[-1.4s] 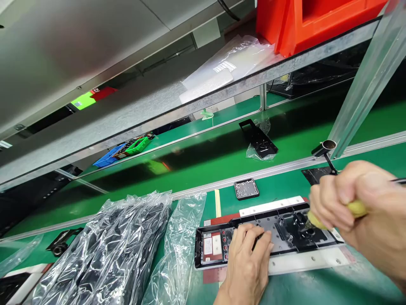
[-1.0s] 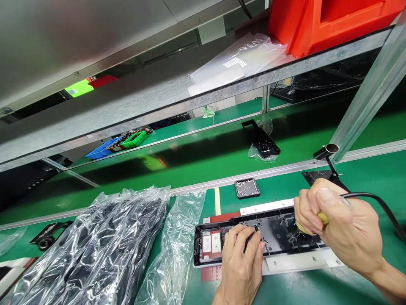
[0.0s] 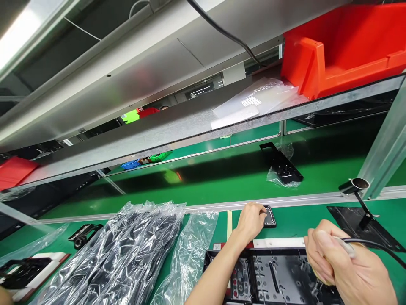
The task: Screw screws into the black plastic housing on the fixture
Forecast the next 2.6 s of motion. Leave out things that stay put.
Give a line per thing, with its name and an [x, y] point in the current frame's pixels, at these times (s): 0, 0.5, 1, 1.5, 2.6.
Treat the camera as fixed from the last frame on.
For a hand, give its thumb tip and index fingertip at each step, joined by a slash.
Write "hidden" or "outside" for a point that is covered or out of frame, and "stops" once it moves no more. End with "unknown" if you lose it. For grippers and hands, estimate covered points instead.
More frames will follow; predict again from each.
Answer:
left hand: [265, 214]/[267, 213] [266, 214]/[266, 217] [303, 259]/[306, 264] [304, 261]/[308, 266] [289, 247]/[293, 244]
right hand: [310, 233]/[326, 266] [311, 230]/[325, 261] [314, 226]/[332, 258] [314, 225]/[331, 257] [310, 225]/[327, 255]

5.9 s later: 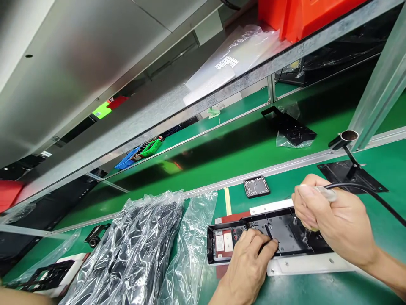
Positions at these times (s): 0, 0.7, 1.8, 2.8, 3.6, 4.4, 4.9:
left hand: [268, 253]/[280, 243] [250, 187]/[252, 188] [268, 224]/[276, 222] [265, 231]/[273, 224] [261, 229]/[270, 222] [289, 232]/[297, 218] [277, 226]/[283, 210]

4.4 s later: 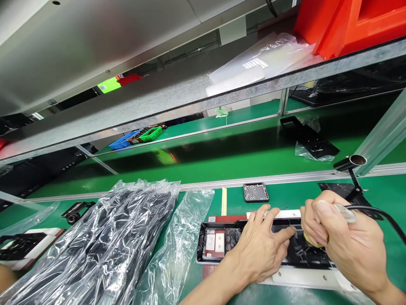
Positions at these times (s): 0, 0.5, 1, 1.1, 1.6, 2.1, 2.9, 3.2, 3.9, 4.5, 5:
yellow-handled corded soldering iron: [324, 228] [323, 230] [324, 230] [325, 230] [329, 230] [330, 234] [329, 226] [325, 226] [326, 220] stops
left hand: [286, 242]/[296, 230] [276, 234]/[283, 220] [262, 232]/[274, 223] [263, 234]/[275, 224] [283, 223]/[293, 217] [291, 212]/[304, 213] unknown
right hand: [313, 203]/[325, 232] [314, 203]/[324, 230] [311, 206]/[321, 234] [314, 205]/[322, 234] [326, 204]/[311, 217] [322, 206]/[321, 237] [315, 209]/[285, 199] [309, 210]/[283, 209] [306, 204]/[295, 223] [307, 206]/[293, 220] [309, 206]/[285, 210]

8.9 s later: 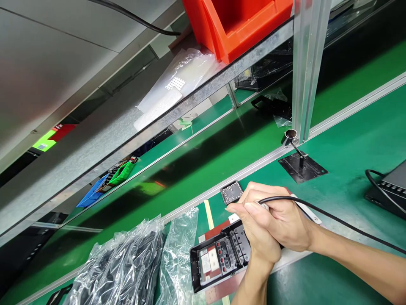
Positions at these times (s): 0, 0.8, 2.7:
right hand: [246, 203]/[228, 210] [246, 204]/[230, 213] [250, 204]/[244, 222]

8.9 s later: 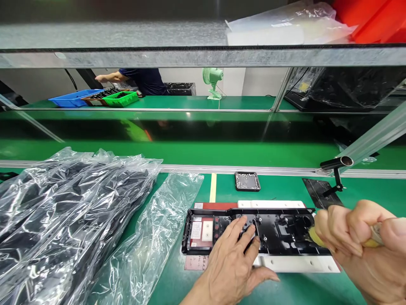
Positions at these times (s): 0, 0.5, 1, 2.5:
yellow-handled corded soldering iron: [339, 236] [345, 235] [342, 232] [349, 228]
right hand: [381, 214]/[367, 245] [379, 203]/[368, 242] [359, 208]/[368, 242] [371, 191]/[383, 226]

